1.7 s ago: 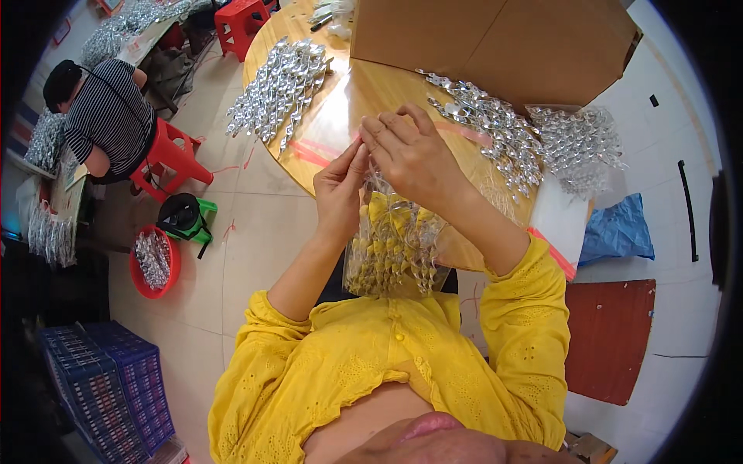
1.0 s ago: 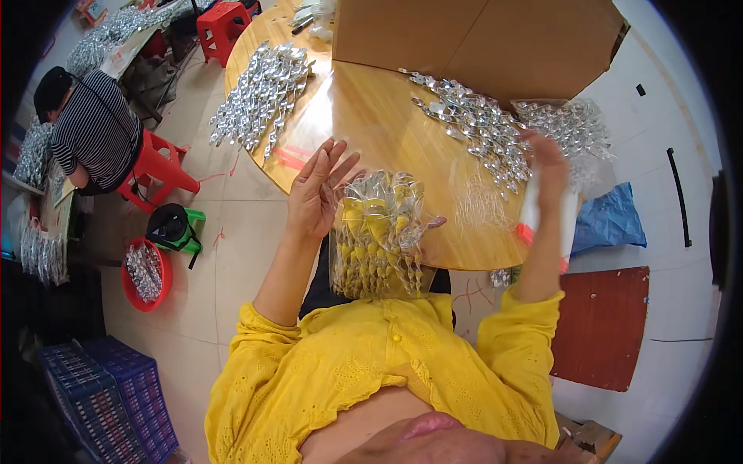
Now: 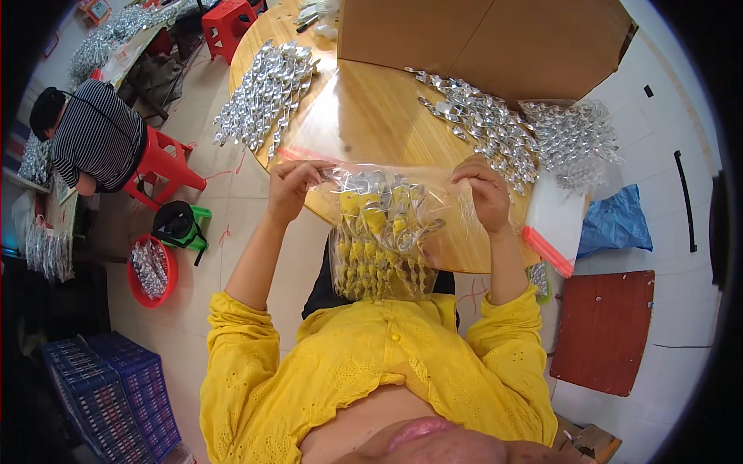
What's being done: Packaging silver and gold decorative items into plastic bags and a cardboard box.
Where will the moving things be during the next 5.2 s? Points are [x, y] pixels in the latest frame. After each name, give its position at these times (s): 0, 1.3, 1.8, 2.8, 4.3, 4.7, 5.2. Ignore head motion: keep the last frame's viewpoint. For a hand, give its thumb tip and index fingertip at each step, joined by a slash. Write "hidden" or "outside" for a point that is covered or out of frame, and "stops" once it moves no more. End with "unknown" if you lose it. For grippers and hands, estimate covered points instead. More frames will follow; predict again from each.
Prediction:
clear bag filled with silver spirals: [388, 230] [482, 281] [622, 193] [547, 134] stops
left hand: [317, 183]/[326, 178] [455, 246]/[483, 237] [390, 249]/[394, 240] [345, 255]/[351, 249] [281, 184]/[273, 175] [277, 169]/[267, 162] [283, 164]/[274, 158]
right hand: [462, 190]/[460, 181] [463, 316]/[474, 299] [633, 210]/[626, 206] [580, 307]/[580, 295] [320, 121]/[318, 121] [308, 126]/[297, 126] [304, 126]/[297, 125]

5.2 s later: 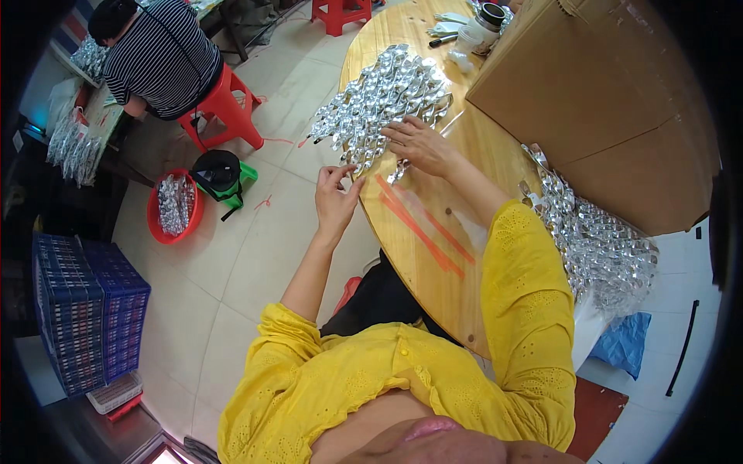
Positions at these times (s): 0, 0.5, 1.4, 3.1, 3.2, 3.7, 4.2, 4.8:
bunch of silver spiral rods: [418, 137] [418, 138] [418, 138] [428, 146] [429, 146] [430, 152] [430, 153] [444, 143]
left hand: [364, 182]/[356, 170] [352, 176]/[344, 167] [360, 184]/[345, 166] [356, 158]/[352, 156] [356, 159]/[350, 156] [387, 188]/[349, 154] [402, 201]/[366, 167] [398, 165]/[395, 137]
right hand: [401, 151]/[394, 147] [404, 157]/[400, 152] [403, 157]/[396, 151] [415, 172]/[406, 165] [415, 171]/[407, 165] [419, 178]/[411, 172] [421, 183]/[414, 176] [434, 167]/[429, 159]

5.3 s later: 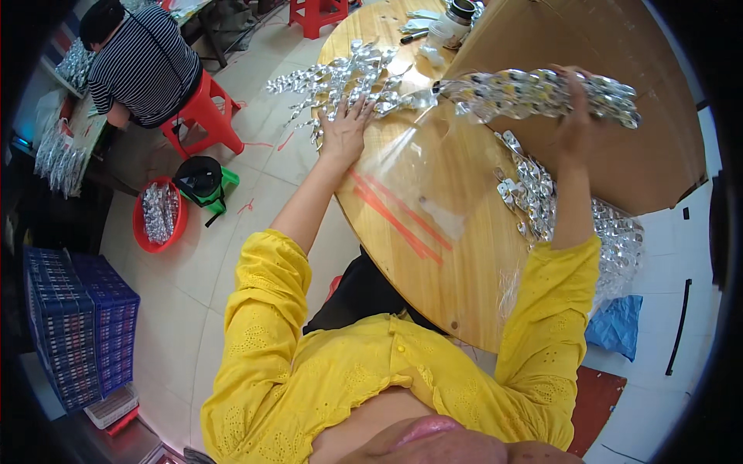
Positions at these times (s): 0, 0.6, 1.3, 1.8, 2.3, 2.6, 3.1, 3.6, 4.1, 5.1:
bunch of silver spiral rods: [536, 95] [599, 195] [479, 318] [466, 328] [461, 318] [446, 306] [429, 265] [443, 267] [460, 237] [460, 237]
clear plastic bag with red seal strip: [416, 186] [416, 186] [432, 199] [441, 209] [445, 225] [435, 216] [441, 242] [446, 246] [458, 226] [458, 226]
left hand: [359, 127]/[371, 105] [379, 137]/[389, 112] [416, 206]/[425, 199] [435, 230]/[453, 220] [446, 262]/[461, 240] [406, 291]/[408, 248] [404, 299]/[411, 256] [421, 307]/[440, 276] [312, 168]/[318, 152] [303, 97]/[314, 89]
right hand: [572, 82]/[570, 70] [662, 157]/[656, 143] [465, 262]/[435, 252] [439, 245]/[430, 244] [455, 246]/[442, 233] [458, 274]/[455, 244] [447, 271]/[460, 247] [448, 340]/[471, 327] [509, 282]/[521, 266] [376, 127]/[369, 117]

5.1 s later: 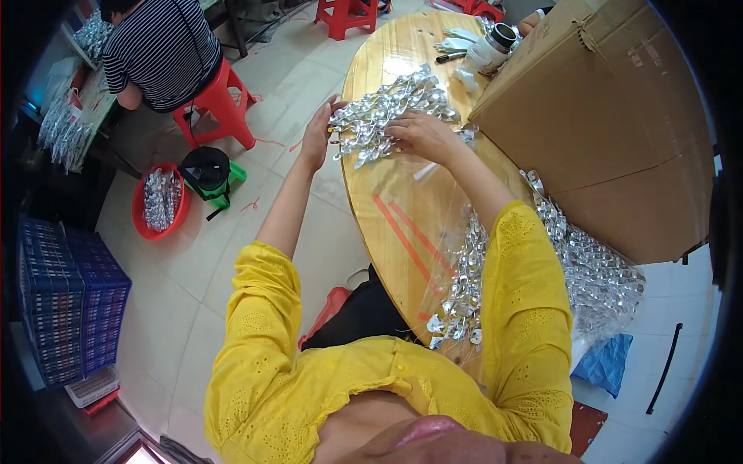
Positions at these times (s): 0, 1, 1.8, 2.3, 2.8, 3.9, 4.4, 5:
bunch of silver spiral rods: [401, 118] [491, 64] [576, 106] [577, 153] [481, 182] [553, 234] [461, 229] [474, 225]
pile of loose silver spiral rods: [377, 110] [393, 115] [400, 114] stops
single silver spiral rod: hidden hidden [398, 151] [402, 152] [406, 178] [397, 168] [440, 256] [439, 204]
left hand: [328, 107]/[340, 99] [343, 141]/[333, 122] [325, 151]/[323, 136] [348, 186]/[340, 163] [456, 228]/[454, 209] [361, 195]/[352, 178] [420, 266]/[418, 248] [396, 231]/[395, 226]
right hand: [400, 150]/[394, 138] [494, 51]/[492, 46] [627, 94]/[626, 76] [633, 132]/[627, 116] [505, 184]/[497, 143] [581, 212]/[586, 201] [439, 240]/[440, 238] [448, 236]/[442, 227]

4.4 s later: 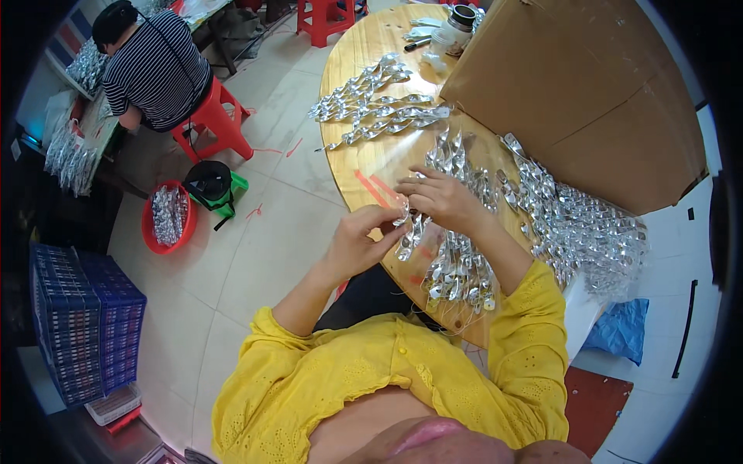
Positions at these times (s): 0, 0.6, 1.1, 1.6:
bunch of silver spiral rods: [439, 191] [453, 189] [466, 180] [480, 174]
single silver spiral rod: [409, 206] [406, 166] hidden hidden
left hand: [403, 231]/[400, 214] [380, 204]/[379, 200] [353, 140]/[343, 138] [352, 142]/[345, 150]
right hand: [419, 206]/[419, 203] [431, 203]/[423, 195] [440, 209]/[441, 205] [448, 196]/[441, 185]

